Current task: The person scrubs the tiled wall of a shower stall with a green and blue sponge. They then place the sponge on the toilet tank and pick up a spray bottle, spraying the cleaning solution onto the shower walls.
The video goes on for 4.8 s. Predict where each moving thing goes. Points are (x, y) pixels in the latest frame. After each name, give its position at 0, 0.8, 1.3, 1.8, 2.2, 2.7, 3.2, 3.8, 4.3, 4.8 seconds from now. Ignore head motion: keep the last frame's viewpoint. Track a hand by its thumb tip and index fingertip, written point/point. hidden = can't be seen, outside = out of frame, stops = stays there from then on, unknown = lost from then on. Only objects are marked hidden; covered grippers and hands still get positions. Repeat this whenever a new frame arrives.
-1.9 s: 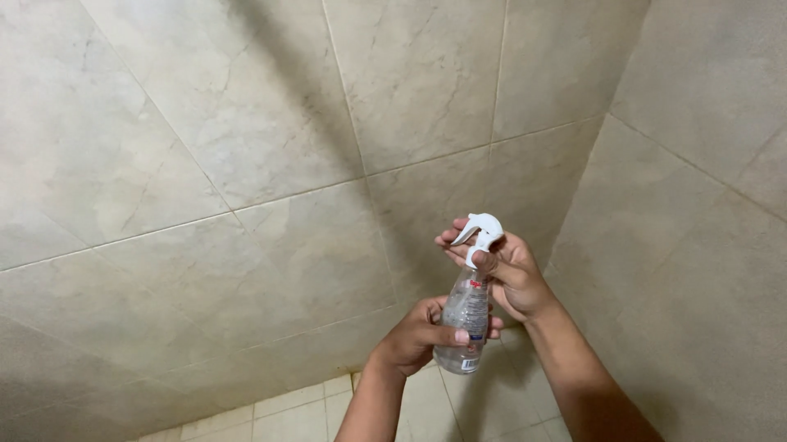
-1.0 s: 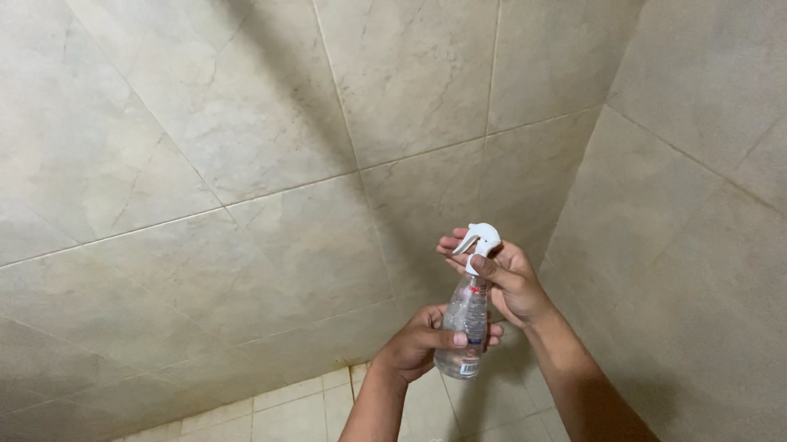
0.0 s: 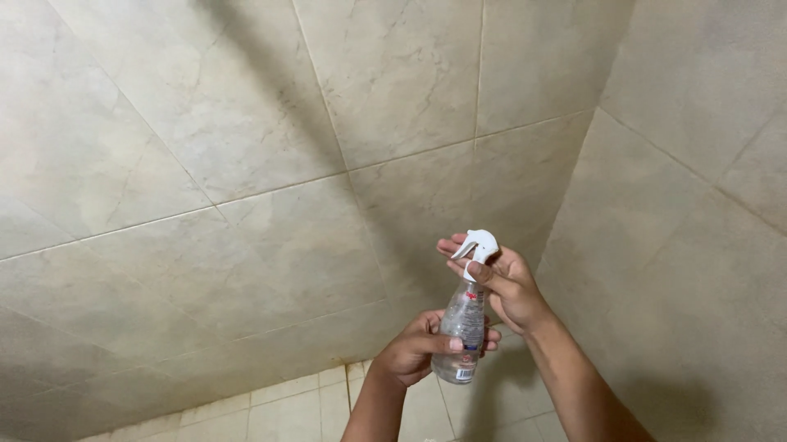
clear spray bottle with white trigger: (466, 308) (503, 266) (475, 267) (483, 275) (510, 265) (532, 259) (527, 270) (546, 245) (574, 224) (579, 244)
left hand: (460, 343)/(484, 322) (498, 312)/(514, 279) (465, 313)/(490, 282) (474, 313)/(498, 294) (505, 301)/(526, 281) (531, 295)/(549, 276) (529, 297)/(544, 282) (544, 281)/(556, 262) (564, 262)/(580, 243) (574, 280)/(592, 262)
right hand: (470, 263)/(456, 237) (522, 220)/(497, 194) (492, 227)/(473, 189) (501, 226)/(484, 200) (527, 214)/(505, 194) (544, 210)/(517, 190) (533, 223)/(513, 214) (567, 196)/(537, 173) (609, 180)/(583, 156) (605, 195)/(579, 168)

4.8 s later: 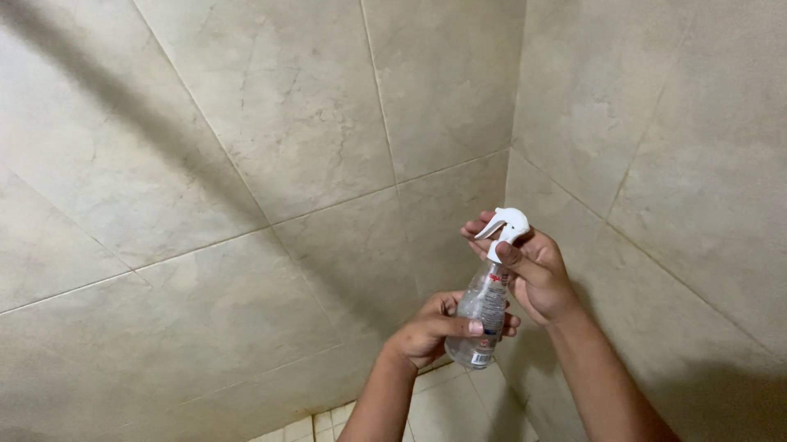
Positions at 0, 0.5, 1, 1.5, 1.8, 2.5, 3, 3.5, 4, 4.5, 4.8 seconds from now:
clear spray bottle with white trigger: (487, 290) (482, 300) (483, 312) (485, 317) (489, 312) (512, 274) (514, 277) (497, 291) (494, 301) (497, 312) (495, 316)
left hand: (481, 328)/(505, 306) (477, 333)/(499, 312) (479, 340)/(500, 326) (479, 345)/(501, 332) (485, 345)/(506, 328) (502, 315)/(521, 293) (505, 317)/(524, 297) (491, 326)/(512, 308) (488, 335)/(509, 317) (490, 343)/(512, 329) (488, 344)/(512, 330)
right hand: (501, 243)/(484, 216) (493, 253)/(479, 238) (490, 263)/(477, 243) (492, 271)/(481, 260) (500, 266)/(487, 242) (534, 229)/(516, 199) (534, 233)/(517, 204) (511, 244)/(496, 221) (508, 257)/(492, 239) (507, 266)/(494, 241) (506, 271)/(494, 253)

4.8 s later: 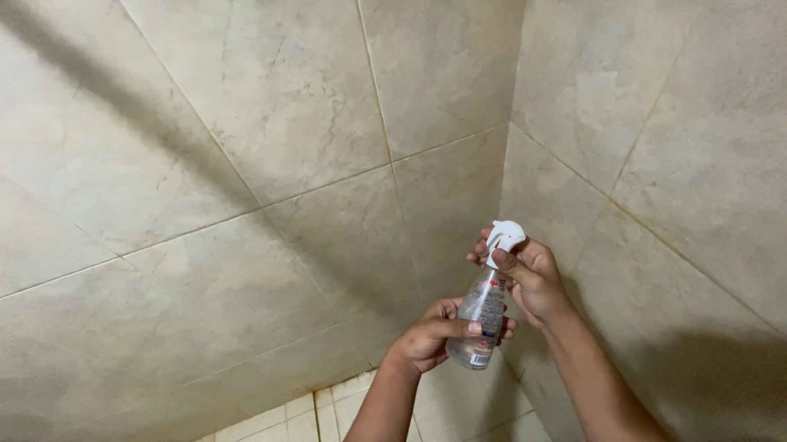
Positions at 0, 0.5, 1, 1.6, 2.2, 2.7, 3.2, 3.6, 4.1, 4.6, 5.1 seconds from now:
clear spray bottle with white trigger: (486, 297) (492, 299) (516, 283) (550, 277) (559, 293) (546, 297) (506, 305) (455, 306) (407, 322) (364, 326) (266, 344)
left hand: (479, 325)/(503, 310) (485, 332)/(508, 312) (505, 318)/(526, 299) (537, 313)/(559, 293) (548, 325)/(571, 313) (534, 326)/(559, 312) (499, 335)/(520, 319) (453, 339)/(470, 316) (406, 349)/(423, 326) (372, 355)/(384, 329) (281, 373)/(291, 347)
right hand: (497, 252)/(486, 234) (503, 255)/(492, 227) (536, 237)/(526, 209) (579, 236)/(562, 213) (584, 249)/(573, 219) (564, 256)/(554, 237) (520, 261)/(510, 233) (458, 264)/(447, 239) (401, 283)/(391, 274) (351, 290)/(337, 273) (243, 307)/(229, 295)

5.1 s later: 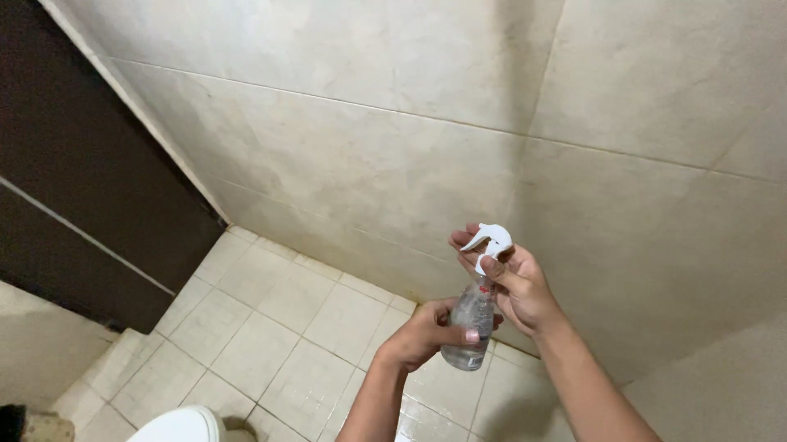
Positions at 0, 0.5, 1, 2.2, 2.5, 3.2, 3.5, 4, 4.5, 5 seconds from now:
clear spray bottle with white trigger: (477, 300) (329, 264) (227, 258) (125, 184) (81, 184) (40, 165) (53, 150) (65, 118) (65, 110) (54, 126)
left hand: (477, 338)/(490, 315) (330, 296)/(349, 277) (229, 288)/(253, 268) (131, 201)/(154, 192) (82, 200)/(112, 190) (38, 184)/(68, 172) (53, 165)/(80, 158) (60, 133)/(90, 129) (45, 121)/(85, 126) (31, 137)/(76, 144)
right hand: (487, 255)/(471, 228) (325, 222)/(319, 202) (211, 217)/(210, 200) (100, 150)/(97, 145) (59, 151)/(59, 145) (21, 136)/(24, 129) (34, 118)/(44, 116) (52, 88)/(59, 82) (65, 84)/(81, 78) (55, 102)/(77, 95)

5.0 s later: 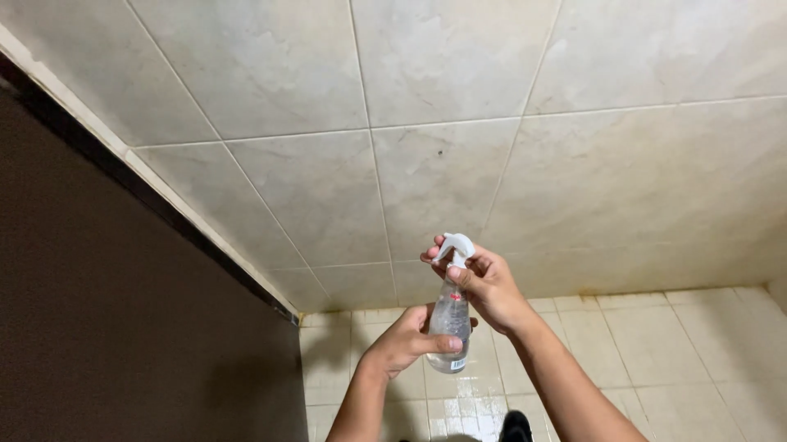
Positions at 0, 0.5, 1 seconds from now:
clear spray bottle with white trigger: (451, 307) (505, 331) (536, 340)
left hand: (461, 343)/(468, 317) (513, 371)/(519, 340) (543, 377)/(547, 350)
right hand: (451, 267)/(439, 242) (511, 292)/(498, 262) (545, 298)/(529, 266)

